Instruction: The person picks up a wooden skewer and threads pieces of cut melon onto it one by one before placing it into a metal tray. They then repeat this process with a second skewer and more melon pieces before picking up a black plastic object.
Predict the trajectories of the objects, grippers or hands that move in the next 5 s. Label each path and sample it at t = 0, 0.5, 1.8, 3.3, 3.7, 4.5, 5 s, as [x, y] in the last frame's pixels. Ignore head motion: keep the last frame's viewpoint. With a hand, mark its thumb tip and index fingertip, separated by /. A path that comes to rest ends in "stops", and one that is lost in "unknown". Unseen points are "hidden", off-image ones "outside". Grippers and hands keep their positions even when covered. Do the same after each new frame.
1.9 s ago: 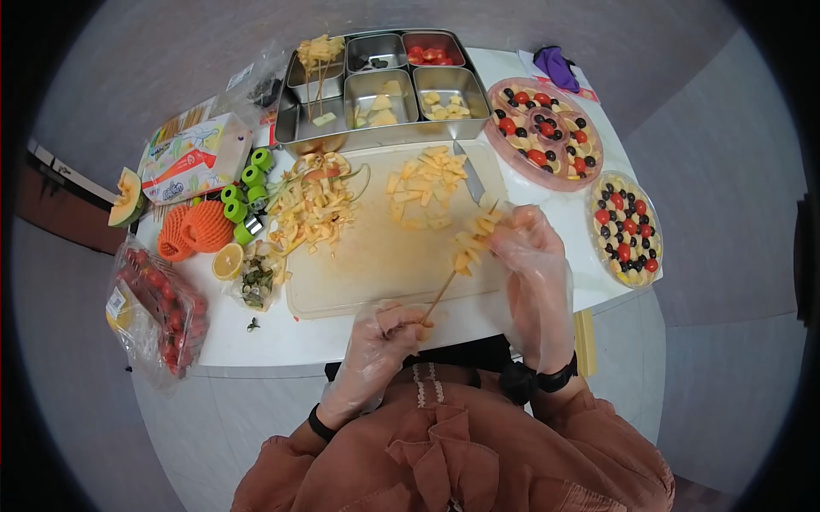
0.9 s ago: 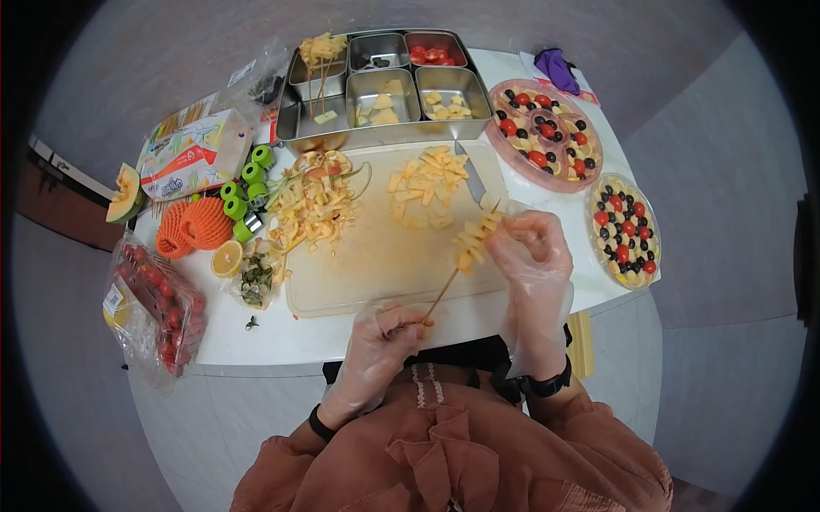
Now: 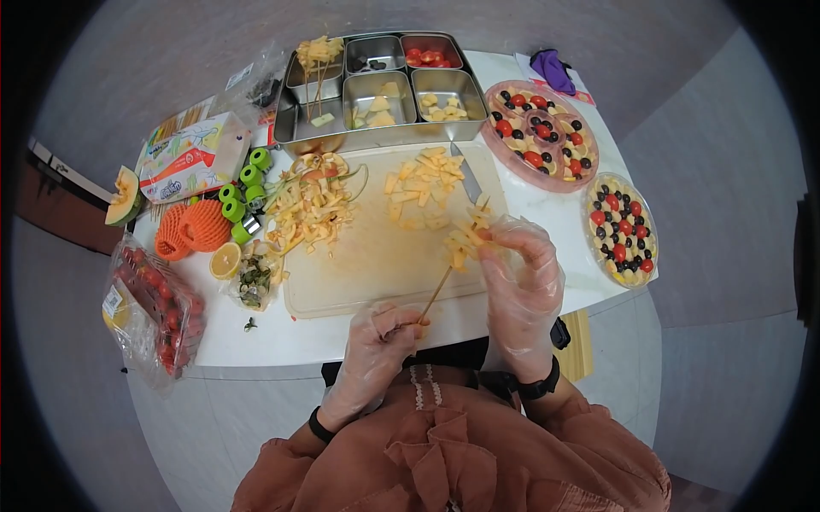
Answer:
wooden skewer with melon pieces: [454, 262] [456, 262] [454, 262] [456, 263] [457, 263] [387, 248] [386, 243]
left hand: [414, 332]/[422, 326] [412, 329]/[422, 323] [409, 327]/[417, 317] [406, 324]/[413, 313] [406, 322]/[415, 312] [371, 320]/[379, 311] [369, 315]/[376, 305]
right hand: [482, 255]/[501, 239] [491, 245]/[514, 233] [508, 236]/[522, 215] [499, 244]/[495, 220] [499, 247]/[494, 221] [466, 193]/[459, 189] [461, 194]/[455, 188]

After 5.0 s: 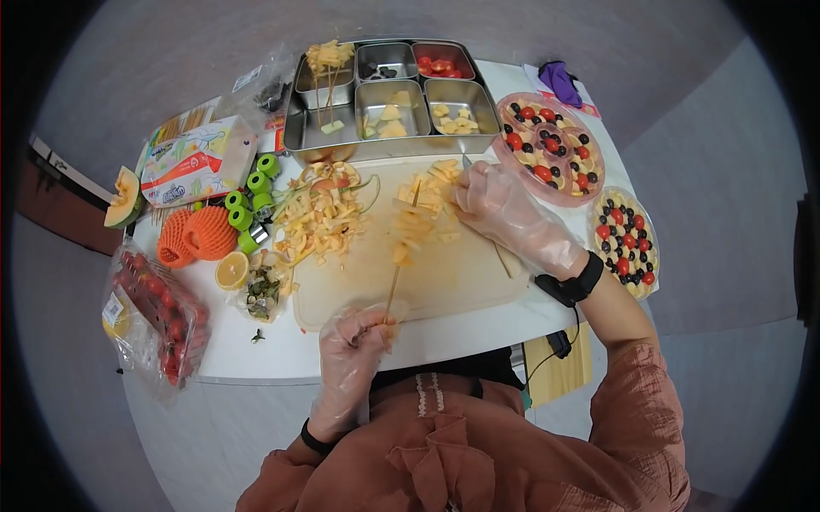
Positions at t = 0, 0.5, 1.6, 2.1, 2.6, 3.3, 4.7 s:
wooden skewer with melon pieces: [400, 257] [403, 258] [414, 261] [425, 259] [406, 258] [388, 256] [387, 255]
cut melon piece: hidden hidden [459, 193] [468, 193] [456, 200] [460, 209] [429, 186]
right hand: [475, 209]/[469, 202] [470, 212]/[468, 202] [475, 196]/[465, 189] [488, 194]/[466, 183] [472, 203]/[458, 189] [468, 204]/[470, 199] [443, 185]/[436, 179]

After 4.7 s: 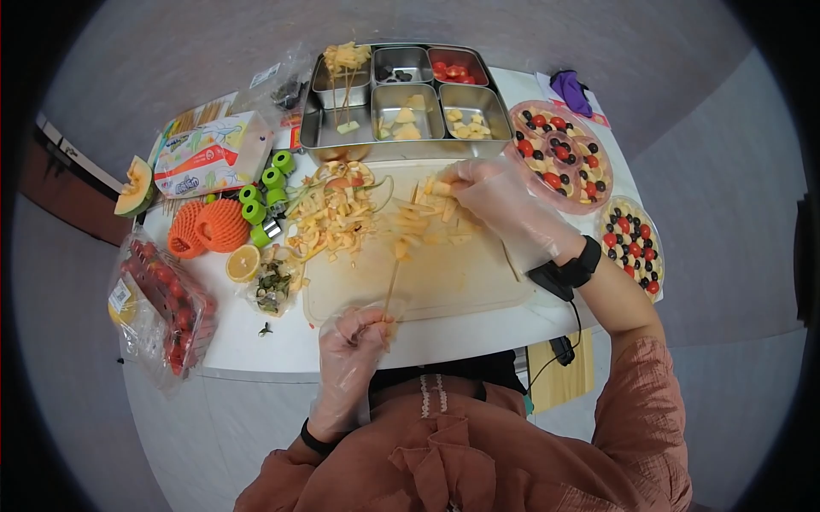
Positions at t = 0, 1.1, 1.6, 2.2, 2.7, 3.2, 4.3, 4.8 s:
wooden skewer with melon pieces: [398, 253] [430, 258] [431, 259] [433, 259] [435, 261] [439, 263] stops
cut melon piece: [442, 188] [461, 189] [463, 190] [467, 191] [466, 198] [472, 199] [475, 203] [479, 208]
left hand: [379, 327]/[388, 317] [400, 335]/[409, 328] [401, 335]/[410, 327] [404, 335]/[412, 328] [403, 337]/[412, 330] [407, 339]/[415, 332] [407, 340]/[414, 331] [406, 335]/[407, 326]
right hand: [456, 187]/[449, 181] [480, 197]/[471, 180] [481, 200]/[473, 182] [485, 202]/[477, 185] [483, 208]/[475, 193] [487, 205]/[472, 188] [494, 208]/[484, 192] [495, 210]/[491, 193]

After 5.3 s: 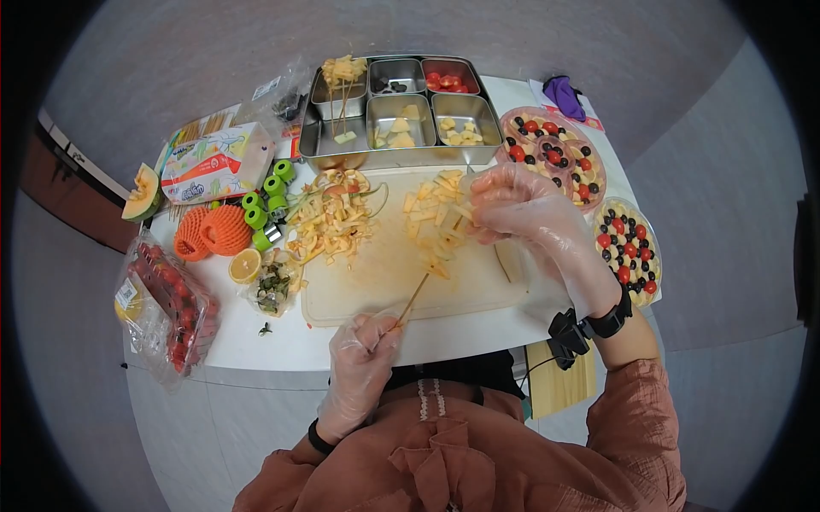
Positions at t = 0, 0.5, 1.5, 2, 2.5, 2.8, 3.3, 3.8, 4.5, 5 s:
right hand: [478, 214]/[477, 193] [479, 213]/[477, 196] [479, 218]/[471, 218] [486, 222]/[477, 218] [506, 215]/[484, 204] [508, 220]/[489, 210] [497, 231]/[478, 215] [501, 223]/[481, 214] [498, 211]/[482, 208] [489, 214]/[474, 211]

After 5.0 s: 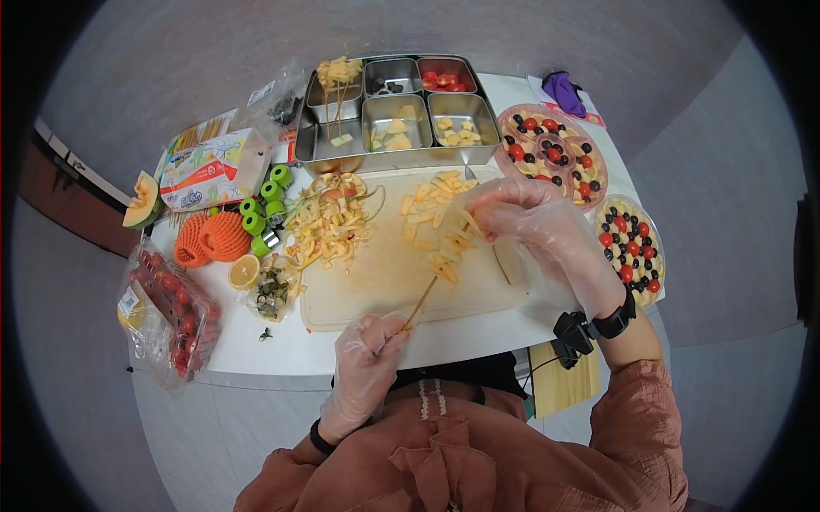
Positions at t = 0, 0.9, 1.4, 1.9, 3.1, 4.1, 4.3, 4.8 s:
cut melon piece: [471, 221] [476, 228] [493, 212] [493, 208] [493, 213] [493, 220] [477, 227] [468, 227]
left hand: [402, 337]/[402, 329] [402, 338]/[402, 329] [404, 338]/[406, 329] [406, 339]/[405, 331] [409, 345]/[414, 337] [411, 349]/[419, 344] stops
right hand: [483, 218]/[469, 215] [494, 232]/[481, 223] [498, 213]/[489, 188] [500, 208]/[486, 190] [497, 215]/[493, 201] [495, 226]/[491, 204] [493, 231]/[487, 216] [484, 233]/[474, 216]

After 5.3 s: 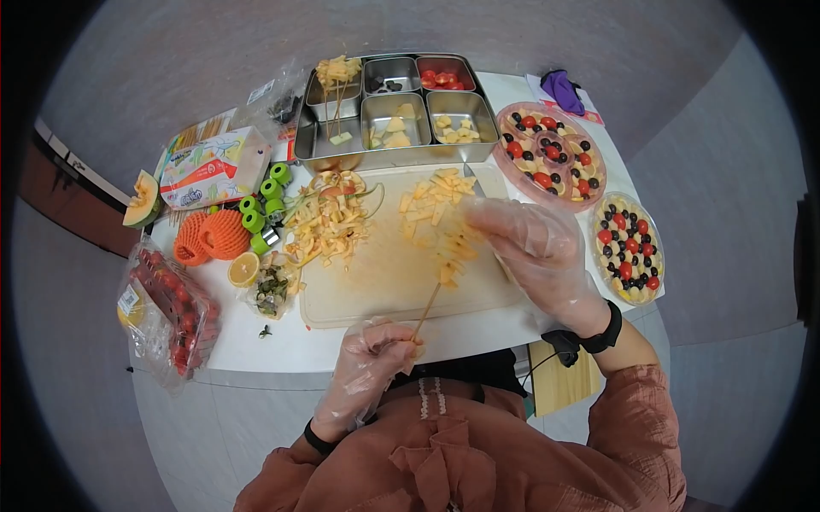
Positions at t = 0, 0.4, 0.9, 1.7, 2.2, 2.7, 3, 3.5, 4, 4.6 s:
wooden skewer with melon pieces: [446, 273] [446, 273] [406, 265] [396, 262] [406, 263] [421, 265] stops
cut melon piece: hidden hidden hidden hidden [450, 174] [453, 161] [449, 176] [444, 188] [438, 199] [436, 209]
left hand: [412, 345]/[419, 342] [414, 347]/[422, 342] [390, 337]/[397, 330] [378, 332]/[387, 327] [384, 337]/[391, 330] [394, 339]/[401, 332] [397, 340]/[406, 334] [398, 341]/[406, 336] stops
right hand: [486, 232]/[476, 216] [487, 238]/[476, 225] [504, 197]/[495, 179] [460, 175]/[442, 163] [457, 170]/[448, 161] [460, 167]/[453, 162] [458, 187]/[450, 179] [453, 203]/[448, 188] [453, 211]/[443, 192] [455, 221]/[442, 203]

